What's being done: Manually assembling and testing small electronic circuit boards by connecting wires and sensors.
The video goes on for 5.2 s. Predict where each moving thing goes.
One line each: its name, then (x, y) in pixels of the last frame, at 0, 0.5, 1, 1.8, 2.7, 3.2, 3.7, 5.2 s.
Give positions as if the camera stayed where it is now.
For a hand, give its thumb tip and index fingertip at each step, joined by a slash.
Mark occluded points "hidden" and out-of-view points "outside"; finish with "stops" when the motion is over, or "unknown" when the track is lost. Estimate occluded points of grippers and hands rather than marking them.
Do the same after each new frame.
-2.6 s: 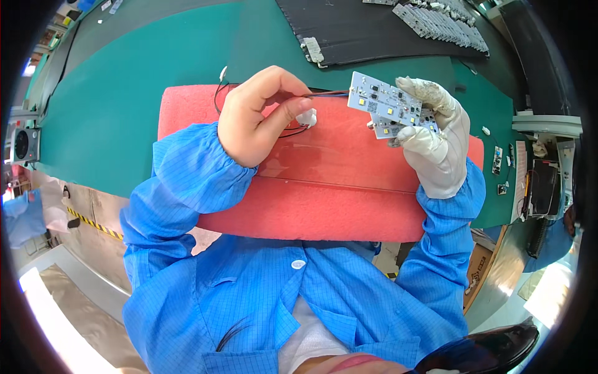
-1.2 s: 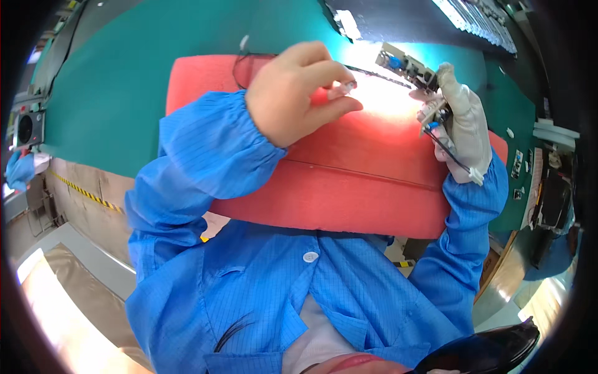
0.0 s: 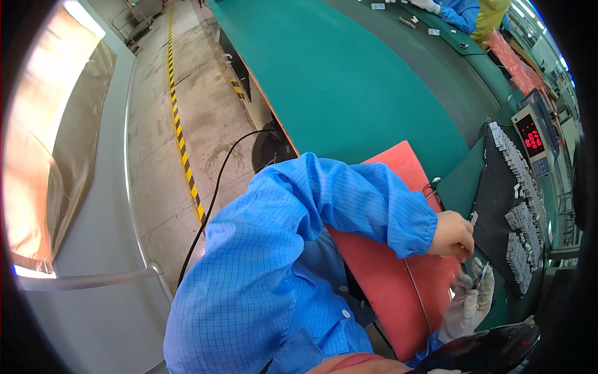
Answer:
white LED circuit board with wire: (480, 276) (476, 275) (464, 274) (476, 262) hidden hidden hidden hidden
small stack of LED circuit boards: (500, 140) (500, 140) hidden hidden (497, 137) (496, 164) (482, 253) (474, 219)
left hand: (459, 262)/(464, 257) (451, 261)/(455, 253) (446, 257)/(456, 246) (447, 252)/(454, 242) (479, 207)/(492, 191) (473, 218)/(486, 203) (464, 207)/(476, 199) (458, 196)/(465, 189)
right hand: (475, 291)/(485, 265) (472, 297)/(488, 277) (477, 277)/(467, 274) (490, 275)/(478, 272) (495, 133)/(518, 134) (493, 172)/(504, 160) (472, 259)/(498, 238) (472, 227)/(498, 214)

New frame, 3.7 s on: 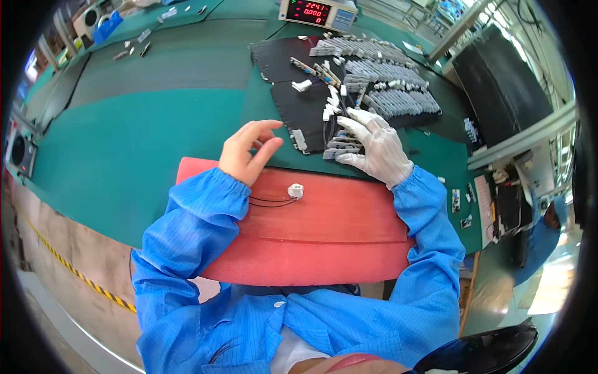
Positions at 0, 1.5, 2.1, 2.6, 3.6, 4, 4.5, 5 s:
small stack of LED circuit boards: (344, 145) (314, 132) (331, 131) stops
white LED circuit board with wire: hidden hidden (299, 133) (296, 170) (340, 179) (338, 171) (339, 164) (326, 165)
left hand: (277, 142)/(280, 125) (266, 140)/(267, 127) (270, 143)/(270, 130) (283, 156)/(292, 138) (300, 194)/(299, 182) (302, 191)/(300, 175) (296, 183)/(297, 176) (298, 173)/(293, 167)
right hand: (342, 158)/(344, 120) (309, 142)/(321, 104) (319, 139)/(321, 122) (319, 184)/(317, 167) (367, 181)/(360, 166) (354, 165)/(348, 169) (361, 163)/(355, 162) (345, 139)/(342, 126)

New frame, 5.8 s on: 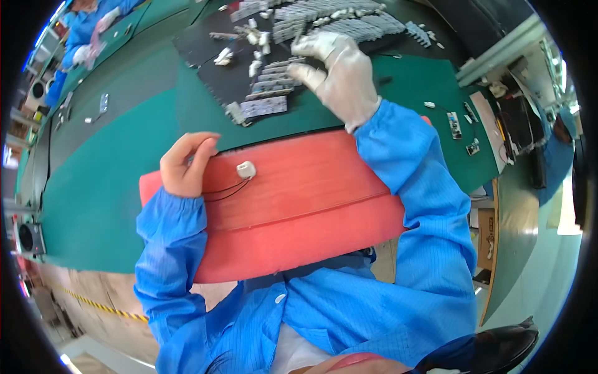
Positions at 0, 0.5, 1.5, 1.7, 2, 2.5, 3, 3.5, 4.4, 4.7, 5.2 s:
bunch of wired LED circuit boards: (419, 35) (419, 32) (432, 9) outside (254, 31) (219, 108) hidden hidden (306, 99) (309, 141) (329, 155)
white LED circuit board with wire: hidden hidden hidden hidden hidden hidden hidden hidden (289, 77) (268, 106) (299, 126)
left hand: (210, 141)/(216, 136) (212, 131)/(216, 126) (232, 131)/(232, 123) (237, 126)/(236, 120) (222, 125)/(216, 107) (208, 127)/(194, 96) (387, 209)/(407, 185) (406, 225)/(423, 208) (259, 127)/(266, 127) (258, 139)/(257, 130) (257, 157)/(257, 148)
right hand: (302, 65)/(309, 50) (421, 34)/(431, 37) (430, 8)/(437, 10) outside (268, 69)/(240, 37) (231, 107)/(233, 88) (227, 105)/(235, 100) (233, 114)/(236, 101) (323, 49)/(290, 81) (303, 89)/(293, 122) (330, 144)/(322, 122)

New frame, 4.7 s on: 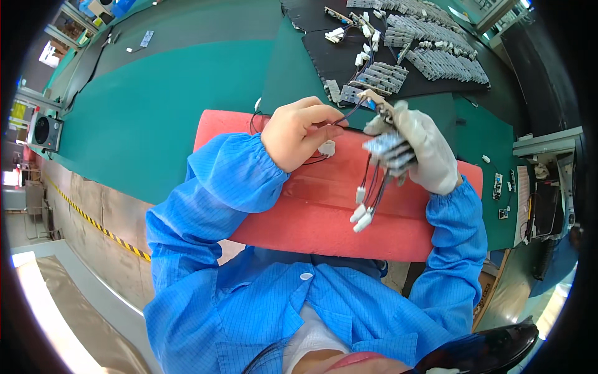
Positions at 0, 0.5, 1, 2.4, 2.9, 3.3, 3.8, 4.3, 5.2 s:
bunch of wired LED circuit boards: (392, 151) (403, 174) (416, 170) (401, 137) (396, 170) (404, 171) (406, 170) (407, 165) (399, 135)
white LED circuit board with wire: (378, 105) (401, 136) (373, 125) hidden (178, 59) stops
white LED circuit board with wire: hidden hidden hidden (395, 120) (388, 120) (396, 135) (379, 134) (379, 129) hidden
left hand: (335, 127)/(337, 118) (329, 144)/(333, 135) (334, 147)/(332, 136) (237, 42)/(241, 36) (342, 138)/(344, 129) (324, 133)/(333, 125) (325, 144)/(336, 131) (319, 139)/(333, 128) (258, 56)/(261, 51)
right hand: (405, 102)/(376, 125) (407, 162)/(402, 137) (413, 119)/(404, 152) (418, 117)/(388, 112) (408, 128)/(379, 140) (401, 157)/(395, 132) (406, 127)/(397, 144) (405, 118)/(400, 147) (412, 123)/(389, 103)

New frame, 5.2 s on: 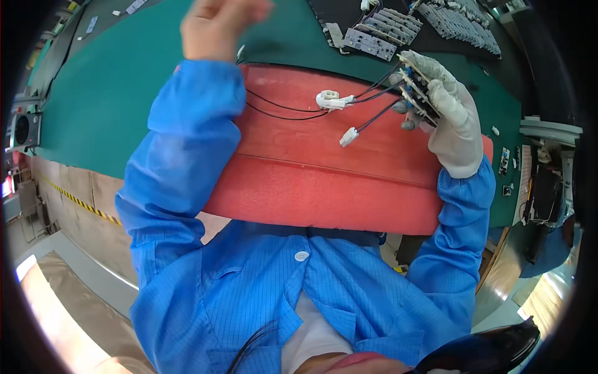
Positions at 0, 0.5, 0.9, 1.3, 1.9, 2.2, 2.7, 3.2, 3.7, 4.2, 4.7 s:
bunch of wired LED circuit boards: (418, 91) (420, 129) (429, 134) (439, 136) (428, 132) (430, 125) (418, 88) (430, 153) (448, 164) (442, 150) (442, 145)
white LED circuit board with wire: (417, 73) (413, 71) (422, 87) (414, 80) (396, 82) (402, 74) outside stops
white LED circuit board with wire: hidden hidden hidden hidden hidden hidden (418, 76) (408, 84) (410, 92) (388, 89) (391, 79)
left hand: outside (344, 82)/(347, 71) (333, 85)/(335, 77) (329, 92)/(327, 85) (328, 95)/(330, 82) (333, 90)/(331, 82) outside (342, 85)/(341, 74) (335, 100)/(330, 88) (337, 97)/(332, 86) (334, 100)/(335, 80)
right hand: (438, 78)/(404, 54) (426, 87)/(399, 76) (423, 126)/(417, 83) (435, 112)/(421, 90) (432, 80)/(413, 101) (436, 70)/(409, 95) (438, 94)/(413, 54) (421, 106)/(406, 76) (434, 113)/(429, 96) (422, 80)/(401, 82) (432, 75)/(403, 82)

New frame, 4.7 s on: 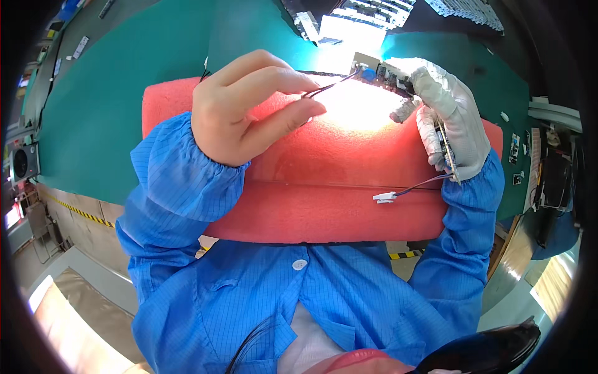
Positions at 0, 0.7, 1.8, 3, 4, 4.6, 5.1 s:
small stack of LED circuit boards: (366, 19) (366, 19) (366, 19) (366, 19) (443, 67) (401, 75) (409, 98)
bunch of wired LED circuit boards: (447, 150) (411, 96) (401, 86) (307, 42) hidden hidden hidden
left hand: (313, 108)/(311, 84) (318, 74)/(325, 48) (316, 103)/(305, 93) (271, 48)/(274, 44) (313, 30)/outside (344, 90)/(353, 71) (328, 105)/(323, 85)
right hand: (432, 65)/(398, 73) (440, 136)/(417, 70) (436, 78)/(413, 75) (412, 74)/(426, 38) (485, 24)/(388, 29) (444, 34)/(387, 40) (440, 48)/(378, 58)

